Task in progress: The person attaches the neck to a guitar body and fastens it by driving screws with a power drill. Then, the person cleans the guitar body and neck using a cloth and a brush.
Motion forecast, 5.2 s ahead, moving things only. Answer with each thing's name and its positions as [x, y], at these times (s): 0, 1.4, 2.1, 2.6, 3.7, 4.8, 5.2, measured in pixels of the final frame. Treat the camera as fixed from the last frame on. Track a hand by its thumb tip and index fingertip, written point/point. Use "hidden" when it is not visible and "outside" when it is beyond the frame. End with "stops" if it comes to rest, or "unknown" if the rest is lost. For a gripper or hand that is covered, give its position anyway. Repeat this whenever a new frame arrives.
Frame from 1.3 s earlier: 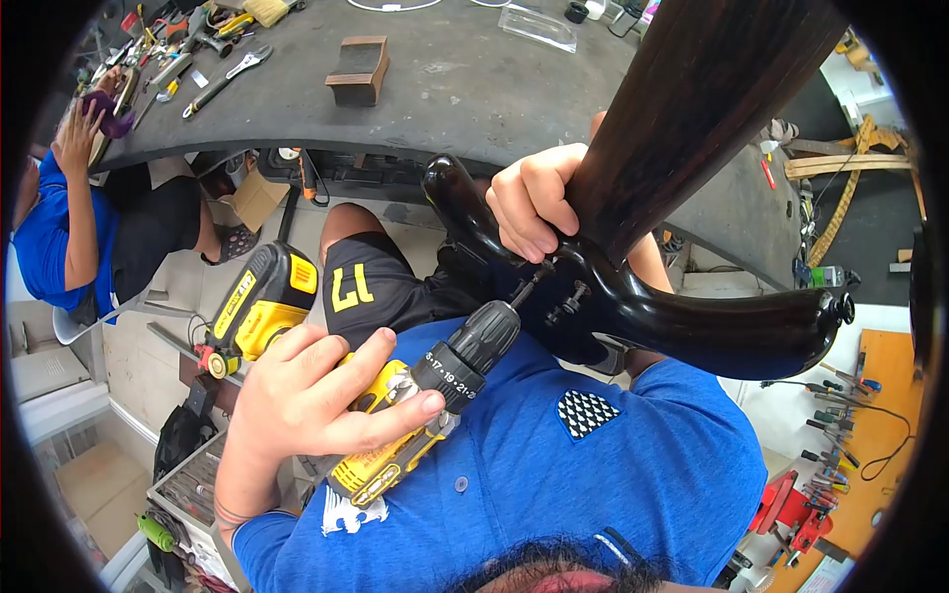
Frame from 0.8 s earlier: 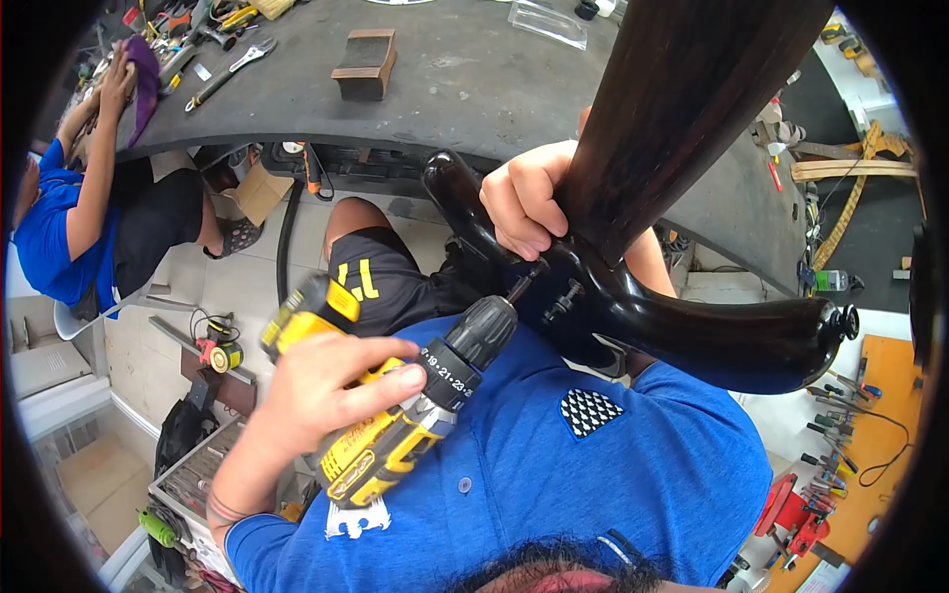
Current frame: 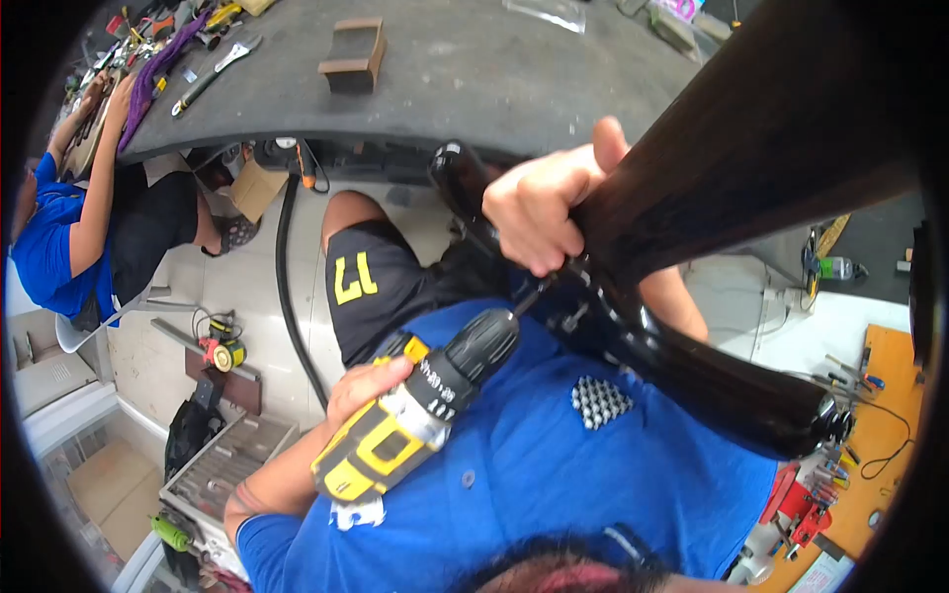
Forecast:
yellow and black cordless drill: [403, 421] [403, 392] [435, 412] [425, 409] [420, 429] [424, 423] [425, 421]
dark glossy electric guitar: [611, 282] [617, 253] [618, 223] [618, 225] [605, 248] [613, 254] [614, 251]
left hand: [401, 366]/[413, 350] [422, 403]/[393, 325] [456, 409]/[429, 357] [431, 408]/[423, 351] [438, 429]/[417, 376] [420, 384]/[420, 358] [424, 389]/[416, 350]
right hand: [627, 114]/[578, 255] [672, 137]/[588, 202] [656, 102]/[602, 168] [660, 107]/[601, 171] [647, 126]/[577, 193] [661, 160]/[586, 210] [662, 159]/[584, 207]

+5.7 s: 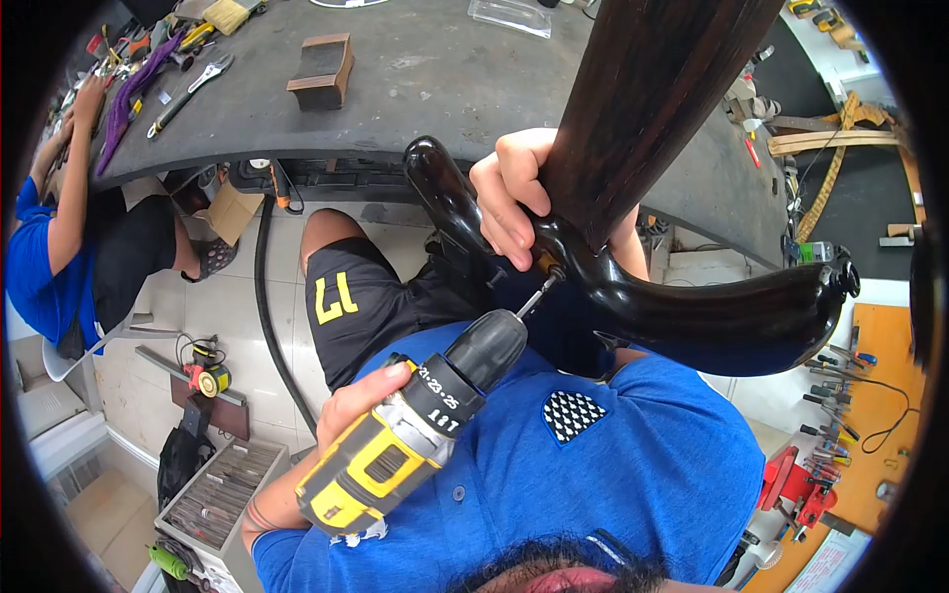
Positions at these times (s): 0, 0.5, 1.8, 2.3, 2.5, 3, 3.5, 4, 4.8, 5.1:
yellow and black cordless drill: [400, 430] [397, 430] [404, 429] [391, 429] [409, 441] [413, 452] [406, 439] [368, 436] [407, 428] [409, 426]
dark glossy electric guitar: [583, 252] [579, 256] [585, 255] [575, 266] [586, 271] [575, 284] [577, 279] [581, 257] [585, 238] [588, 234]
left hand: [380, 362]/[421, 387] [375, 353]/[423, 390] [390, 361]/[435, 388] [362, 401]/[408, 366] [379, 373]/[439, 399] [395, 407]/[433, 413] [382, 367]/[443, 399] [358, 377]/[399, 383] [421, 436]/[420, 379] [422, 428]/[423, 376]
right hand: [623, 160]/[551, 213] [636, 156]/[550, 212] [631, 158]/[552, 218] [646, 106]/[545, 219] [601, 113]/[560, 221] [609, 172]/[564, 246] [614, 149]/[562, 237] [607, 99]/[561, 206] [617, 123]/[575, 184] [620, 120]/[575, 182]

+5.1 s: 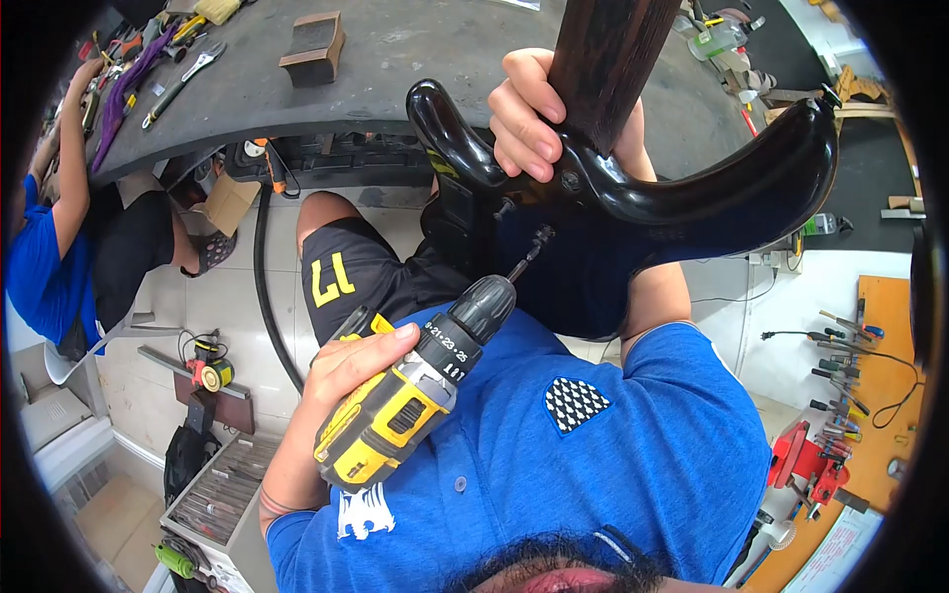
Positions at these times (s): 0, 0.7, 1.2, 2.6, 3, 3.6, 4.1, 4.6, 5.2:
yellow and black cordless drill: [406, 388] [411, 386] [417, 395] [426, 381] [424, 375] [423, 367] [437, 376] [414, 376] [401, 342]
dark glossy electric guitar: [586, 168] [584, 164] [579, 169] [573, 151] [580, 145] [585, 142] [594, 146] [602, 134] [623, 140]
left hand: [421, 394]/[419, 330] [425, 395]/[420, 325] [433, 392]/[436, 329] [437, 383]/[444, 318] [446, 394]/[434, 307] [448, 390]/[446, 306] [435, 363]/[454, 328] [423, 376]/[427, 309] [425, 357]/[415, 266]
right hand: [607, 50]/[568, 119] [610, 54]/[568, 115] [620, 65]/[565, 124] [623, 110]/[564, 120] [628, 123]/[571, 111] [627, 86]/[577, 107] [617, 50]/[585, 114] [640, 36]/[593, 99] [641, 34]/[620, 105]

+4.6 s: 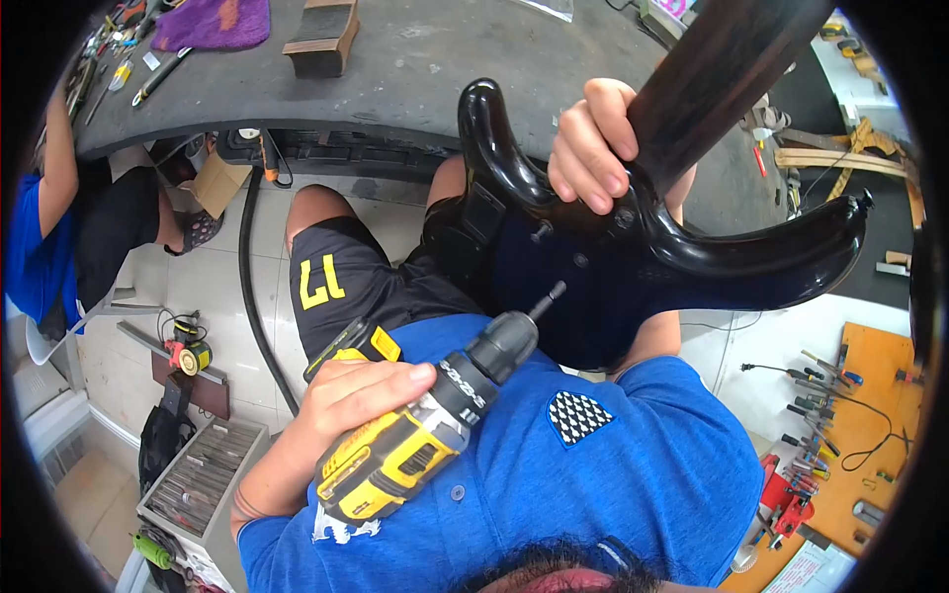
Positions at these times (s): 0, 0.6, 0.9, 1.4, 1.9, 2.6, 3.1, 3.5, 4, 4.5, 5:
yellow and black cordless drill: [415, 427] [403, 393] [405, 397] [407, 412] [409, 414] [394, 398] [391, 393] [390, 398] [201, 322] outside outside
dark glossy electric guitar: [641, 200] [660, 209] [661, 215] [651, 218] [645, 226] [640, 224] [648, 230] [649, 247] [672, 287] [710, 307] [718, 311]
left hand: [421, 420]/[434, 366] [423, 401]/[424, 319] [424, 404]/[431, 325] [416, 411]/[423, 342] [421, 407]/[425, 339] [405, 395]/[414, 342] [407, 383]/[415, 343] [395, 395]/[403, 321] [225, 320]/[172, 233] outside outside
right hand: [705, 102]/[637, 157] [704, 97]/[664, 170] [708, 109]/[660, 177] [687, 84]/[649, 182] [691, 77]/[647, 191] [687, 70]/[640, 180] [705, 89]/[647, 187] [726, 151]/[653, 196] [729, 204]/[682, 231] [763, 306]/[724, 164] [736, 321]/[750, 193]

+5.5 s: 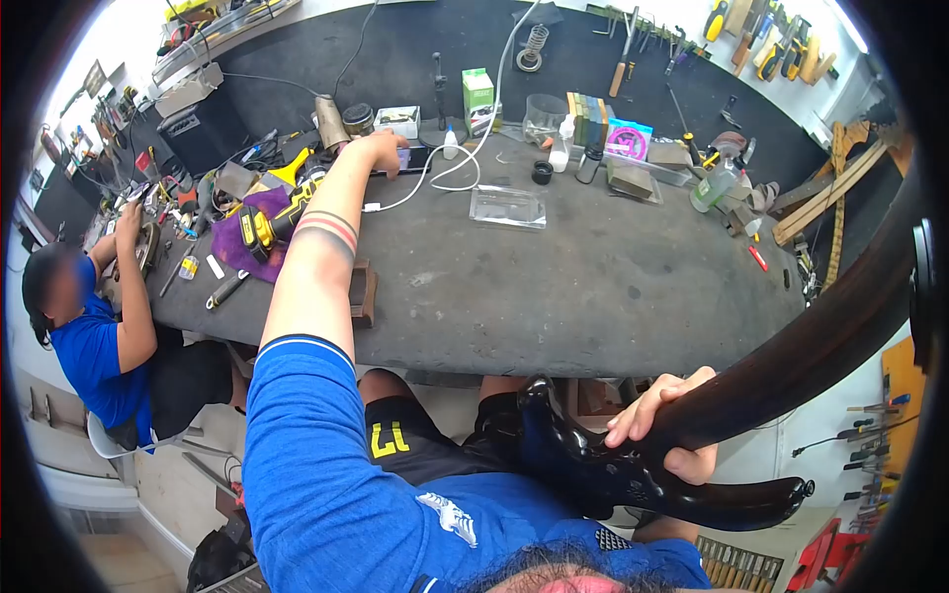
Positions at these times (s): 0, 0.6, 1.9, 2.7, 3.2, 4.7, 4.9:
dark glossy electric guitar: [641, 452] [642, 429] [648, 434] [645, 436] [641, 450] [333, 506] [319, 517]
left hand: [384, 180]/[405, 146] [381, 183]/[399, 147] [427, 170]/[438, 143] [416, 177]/[405, 149] [368, 168]/[368, 149] [212, 534]/[211, 508] [220, 543]/[221, 518]
right hand: [663, 463]/[673, 384] [667, 424]/[665, 356] [675, 432]/[676, 361] [675, 434]/[674, 363] [678, 445]/[663, 368] [518, 418]/[508, 390] [469, 408]/[461, 392]

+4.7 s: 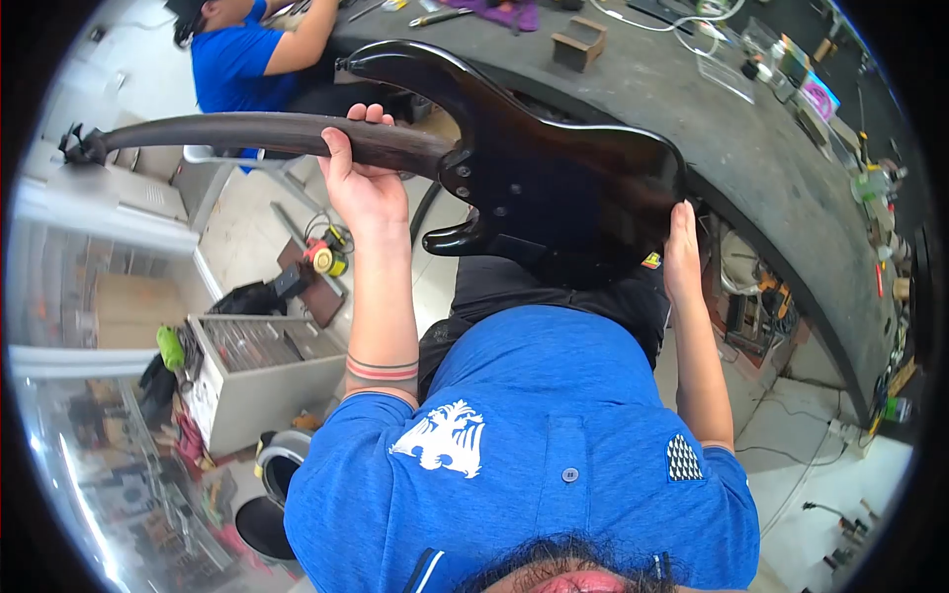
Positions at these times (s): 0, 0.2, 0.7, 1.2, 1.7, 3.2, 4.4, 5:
dark glossy electric guitar: [482, 170] [449, 188] [452, 238] [465, 242] [463, 245] [471, 224] stops
left hand: [321, 134]/[341, 116] [304, 181]/[326, 160] [353, 243]/[353, 239] [398, 271]/[394, 282] [442, 188]/[440, 161] [369, 167]/[371, 173] [371, 184]/[378, 196] [373, 183]/[376, 196]
right hand: [687, 203]/[677, 192] [658, 158]/[645, 159] [612, 153]/[613, 167] [610, 153]/[617, 160] [599, 152]/[607, 161] [613, 152]/[609, 156] [644, 198]/[645, 202] [645, 200]/[640, 196]

